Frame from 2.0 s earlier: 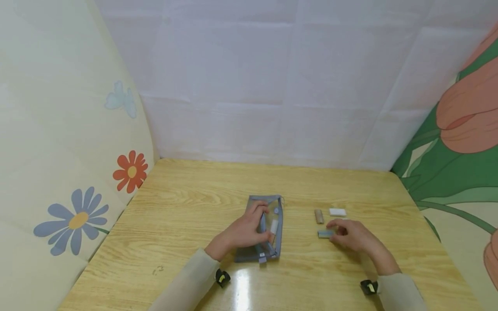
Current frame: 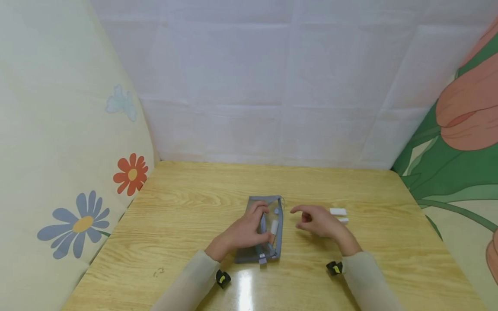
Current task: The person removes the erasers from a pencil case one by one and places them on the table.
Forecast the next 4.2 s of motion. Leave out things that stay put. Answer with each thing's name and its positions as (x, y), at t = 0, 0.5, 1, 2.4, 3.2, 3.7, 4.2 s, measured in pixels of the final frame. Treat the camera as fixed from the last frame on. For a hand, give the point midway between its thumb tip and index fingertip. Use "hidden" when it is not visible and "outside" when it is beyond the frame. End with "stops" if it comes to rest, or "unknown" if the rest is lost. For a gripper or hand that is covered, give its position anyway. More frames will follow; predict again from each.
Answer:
right hand: (285, 219) (277, 220) (272, 221) (266, 224) (270, 227) stops

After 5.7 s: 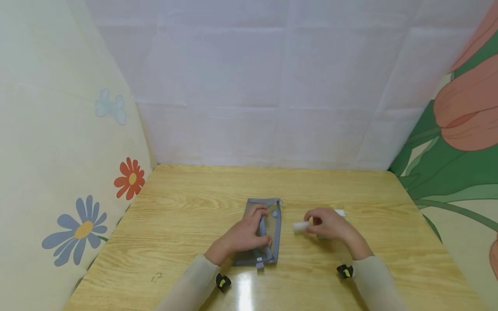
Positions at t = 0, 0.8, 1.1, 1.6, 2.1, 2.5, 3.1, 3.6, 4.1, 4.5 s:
off-white eraser: (301, 226) (318, 225) (324, 225) (334, 228) (342, 230) (345, 231) stops
right hand: (297, 227) (313, 226) (320, 226) (328, 230) (335, 232) (339, 233) (340, 233) (340, 233) (333, 228) (326, 225)

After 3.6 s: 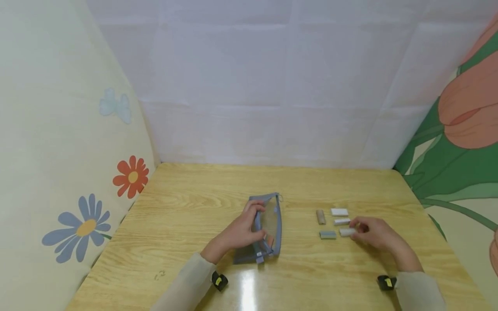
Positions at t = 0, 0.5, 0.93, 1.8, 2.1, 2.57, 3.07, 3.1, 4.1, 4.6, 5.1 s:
right hand: (342, 232) (335, 227) (328, 224) (312, 222) (306, 222) (296, 223) (286, 226) (285, 226) (271, 231) (263, 236) (263, 237)

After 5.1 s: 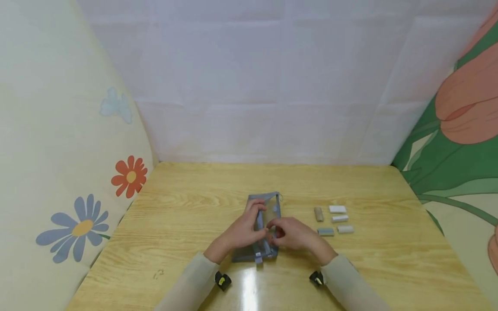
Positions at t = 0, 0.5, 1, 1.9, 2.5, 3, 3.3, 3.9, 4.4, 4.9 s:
pink eraser: hidden hidden hidden (270, 232) (271, 229) (270, 227) (271, 225) (280, 224) (290, 220) (297, 219)
right hand: (261, 235) (260, 238) (260, 238) (261, 237) (264, 231) (265, 228) (267, 226) (277, 224) (286, 220) (294, 219)

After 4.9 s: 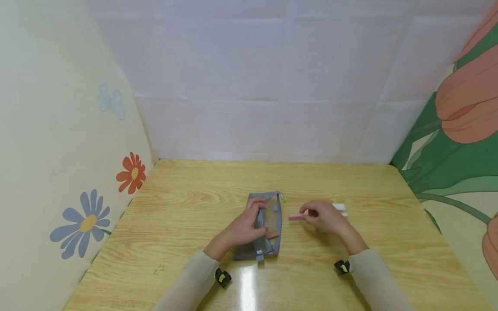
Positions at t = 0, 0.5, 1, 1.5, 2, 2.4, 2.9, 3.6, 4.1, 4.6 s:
pink eraser: (296, 217) (307, 212) (316, 210) (328, 208) (337, 207) (344, 206) (351, 204) (358, 205) stops
right hand: (293, 217) (305, 212) (312, 210) (324, 208) (334, 207) (341, 206) (348, 204) (355, 205) stops

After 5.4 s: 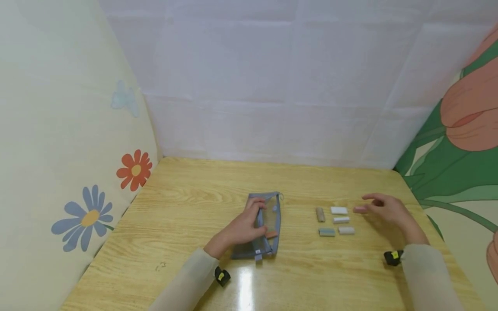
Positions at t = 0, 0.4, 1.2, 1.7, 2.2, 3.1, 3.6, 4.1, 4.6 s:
right hand: (355, 202) (349, 200) (337, 200) (325, 204) (317, 208) (296, 219) (285, 224) (276, 226) (269, 228)

